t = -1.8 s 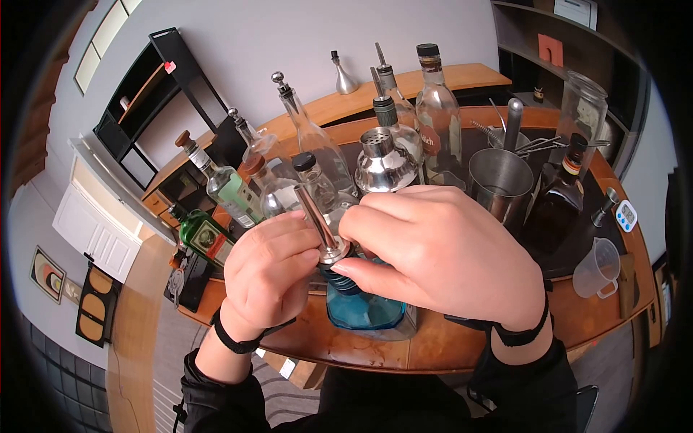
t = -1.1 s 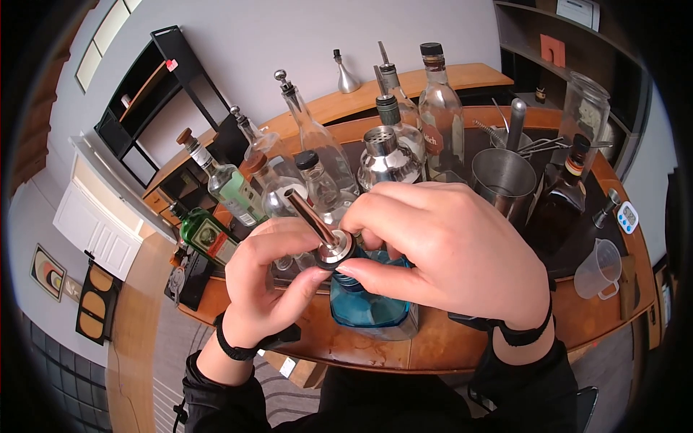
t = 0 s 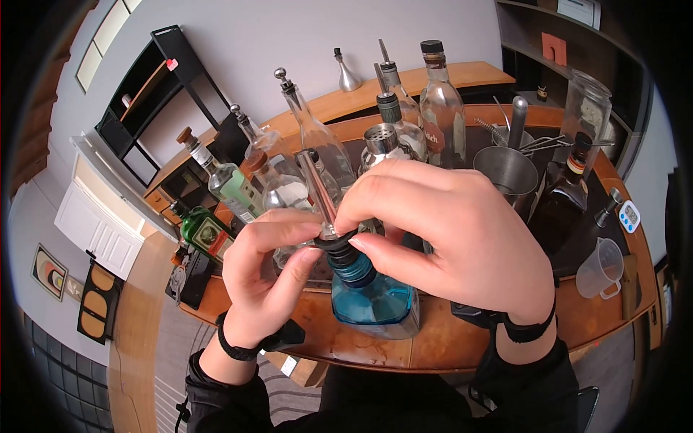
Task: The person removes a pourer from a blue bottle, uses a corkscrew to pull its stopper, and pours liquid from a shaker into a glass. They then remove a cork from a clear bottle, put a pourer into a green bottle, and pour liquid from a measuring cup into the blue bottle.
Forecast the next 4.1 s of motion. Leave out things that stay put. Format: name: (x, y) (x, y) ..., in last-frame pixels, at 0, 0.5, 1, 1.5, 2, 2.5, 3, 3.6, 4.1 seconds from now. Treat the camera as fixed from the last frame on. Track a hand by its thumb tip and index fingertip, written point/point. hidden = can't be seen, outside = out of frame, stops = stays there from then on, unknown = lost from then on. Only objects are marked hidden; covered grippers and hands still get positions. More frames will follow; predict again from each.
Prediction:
metal pourer spout: (326, 214) (326, 215) (326, 216) (330, 229) (331, 234) (326, 236) (330, 235) (336, 238) (330, 239)
left hand: (318, 252)/(305, 232) (320, 251)/(308, 232) (318, 247)/(307, 232) (324, 258)/(317, 244) (323, 264)/(323, 251) (326, 277)/(328, 260) (313, 292)/(301, 243) (334, 244)/(329, 234) (341, 253)/(342, 244)
right hand: (371, 239)/(355, 222) (368, 244)/(354, 229) (368, 243)/(359, 228) (384, 260)/(369, 251) (390, 261)/(368, 257) (379, 279)/(370, 274) (385, 237)/(372, 228) (367, 290)/(380, 244) (360, 288)/(381, 255)

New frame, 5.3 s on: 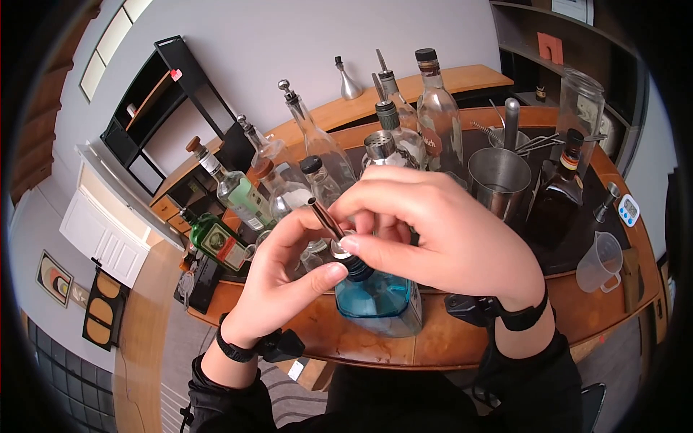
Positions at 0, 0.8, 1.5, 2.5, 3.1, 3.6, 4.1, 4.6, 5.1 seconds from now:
blue glass bottle: (375, 298) (372, 296) (372, 293) (372, 293) (374, 294) (368, 299) (355, 306) (362, 303) (362, 299)
metal pourer spout: (335, 231) (326, 229) (333, 233) (335, 239) (338, 229) (347, 246) (339, 235) (336, 227) (331, 231)
left hand: (345, 271)/(339, 222) (341, 267)/(334, 238) (317, 268)/(324, 251) (342, 275)/(331, 261) (367, 331)/(327, 238) (386, 341)/(355, 262) (319, 283)/(308, 216) (342, 240)/(344, 230) (341, 244)/(340, 241)
right hand: (351, 247)/(353, 226) (331, 243)/(344, 236) (382, 247)/(360, 243) (381, 266)/(361, 258) (408, 229)/(384, 223) (419, 221)/(395, 213) (376, 238)/(375, 231) (355, 278)/(374, 241) (353, 280)/(361, 245)

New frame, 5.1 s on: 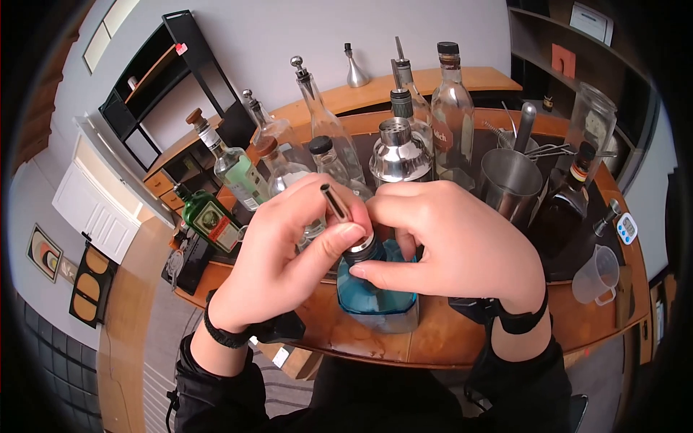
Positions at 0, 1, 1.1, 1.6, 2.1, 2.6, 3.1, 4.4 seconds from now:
blue glass bottle: (377, 294) (385, 293) (385, 294) (383, 299) (380, 303) (382, 295) (374, 293) (182, 286)
metal pourer spout: (344, 218) (342, 219) (346, 221) (339, 227) (343, 233) (342, 220) (359, 225) (221, 249)
left hand: (357, 233)/(356, 229) (359, 237)/(340, 222) (367, 243)/(347, 226) (359, 244)/(347, 232) (363, 252)/(349, 235) (359, 323)/(334, 228) (387, 340)/(368, 257) (194, 297)/(172, 268)
right hand: (367, 272)/(376, 235) (369, 268)/(394, 240) (371, 268)/(393, 241) (368, 276)/(385, 246) (361, 279)/(373, 242) (378, 268)/(384, 229) (399, 255)/(396, 219) (400, 232)/(396, 205)

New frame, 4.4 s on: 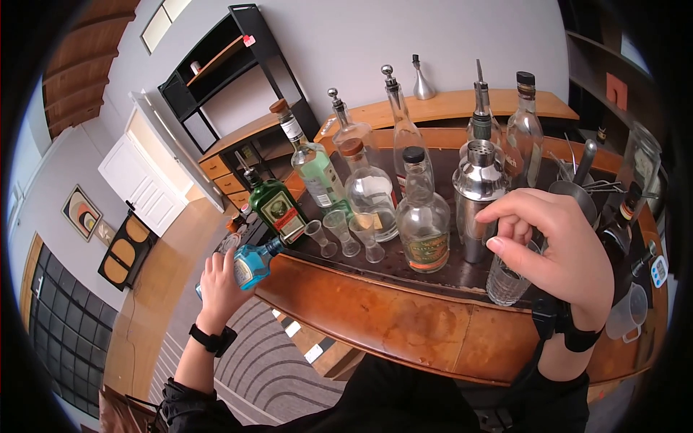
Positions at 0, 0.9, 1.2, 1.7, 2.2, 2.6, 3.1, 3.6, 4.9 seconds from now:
blue glass bottle: (240, 268) (232, 262) (230, 260) (228, 256) (227, 253) (228, 253) (238, 259) (247, 253) (241, 242)
metal pourer spout: (287, 239) (287, 235) (287, 234) (287, 233) (288, 232) (288, 232) (289, 232) (305, 228) (305, 225)
left hand: (252, 281)/(234, 250) (244, 274)/(233, 236) (242, 270)/(232, 232) (235, 271)/(232, 228) (231, 269)/(233, 224) (232, 268)/(233, 225) (247, 272)/(236, 235) (255, 267)/(246, 227) (244, 260)/(245, 214)

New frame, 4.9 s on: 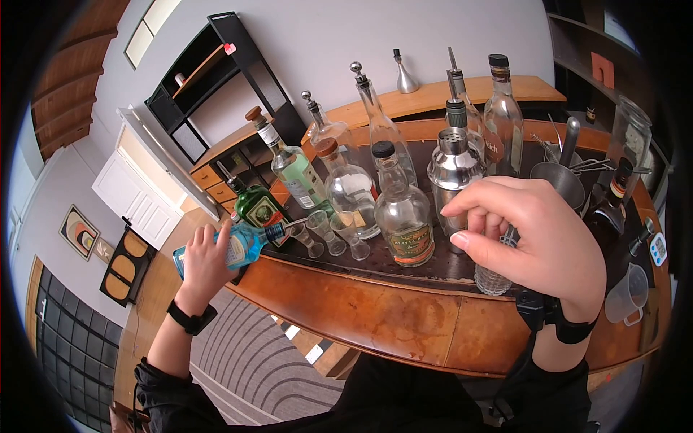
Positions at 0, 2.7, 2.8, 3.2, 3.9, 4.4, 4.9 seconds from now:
blue glass bottle: (227, 249) (242, 245) (242, 245) (240, 243) (241, 241) (241, 240) (253, 254)
metal pourer spout: (287, 227) (307, 227) stops
left hand: (231, 266)/(228, 222) (246, 261)/(244, 217) (245, 261)/(243, 216) (243, 261)/(244, 214) (241, 260)/(246, 211) (242, 261)/(247, 211) (258, 270)/(248, 226)

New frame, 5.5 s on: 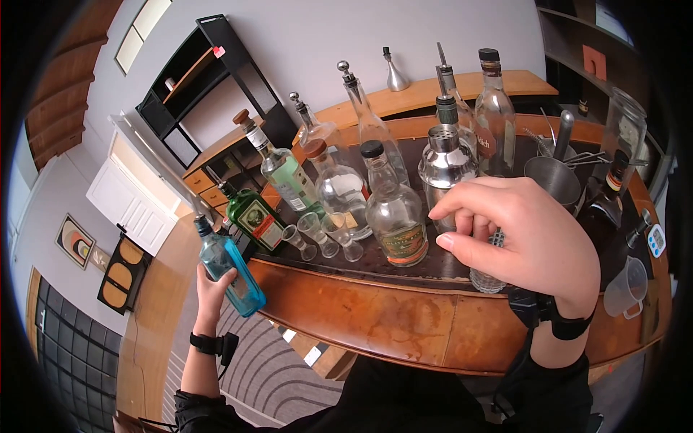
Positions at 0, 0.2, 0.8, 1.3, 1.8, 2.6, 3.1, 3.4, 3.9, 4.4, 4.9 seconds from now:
blue glass bottle: (231, 273) (224, 268) (228, 260) stops
metal pourer spout: (198, 214) (181, 223) stops
steel cocktail shaker: (447, 176) (447, 176) (447, 176) (447, 176) (447, 176) (447, 176) (447, 176) (447, 176) (447, 176) (447, 176) (434, 184)
left hand: (234, 270)/(217, 258) (226, 265)/(210, 259) (229, 256)/(208, 252) (204, 270)/(185, 263) (271, 273)/(273, 273) (251, 214)/(264, 231) (263, 225)/(277, 244) (267, 227)/(279, 247) (270, 226)/(281, 246) stops
right hand: (453, 243)/(448, 219) (450, 243)/(446, 220) (442, 238)/(437, 217) (404, 259)/(413, 252) (428, 319)/(446, 316) (466, 297)/(483, 300) (459, 303)/(483, 305) (461, 303)/(487, 304) (473, 287)/(495, 295) (471, 197)/(471, 133) (419, 195)/(442, 141)

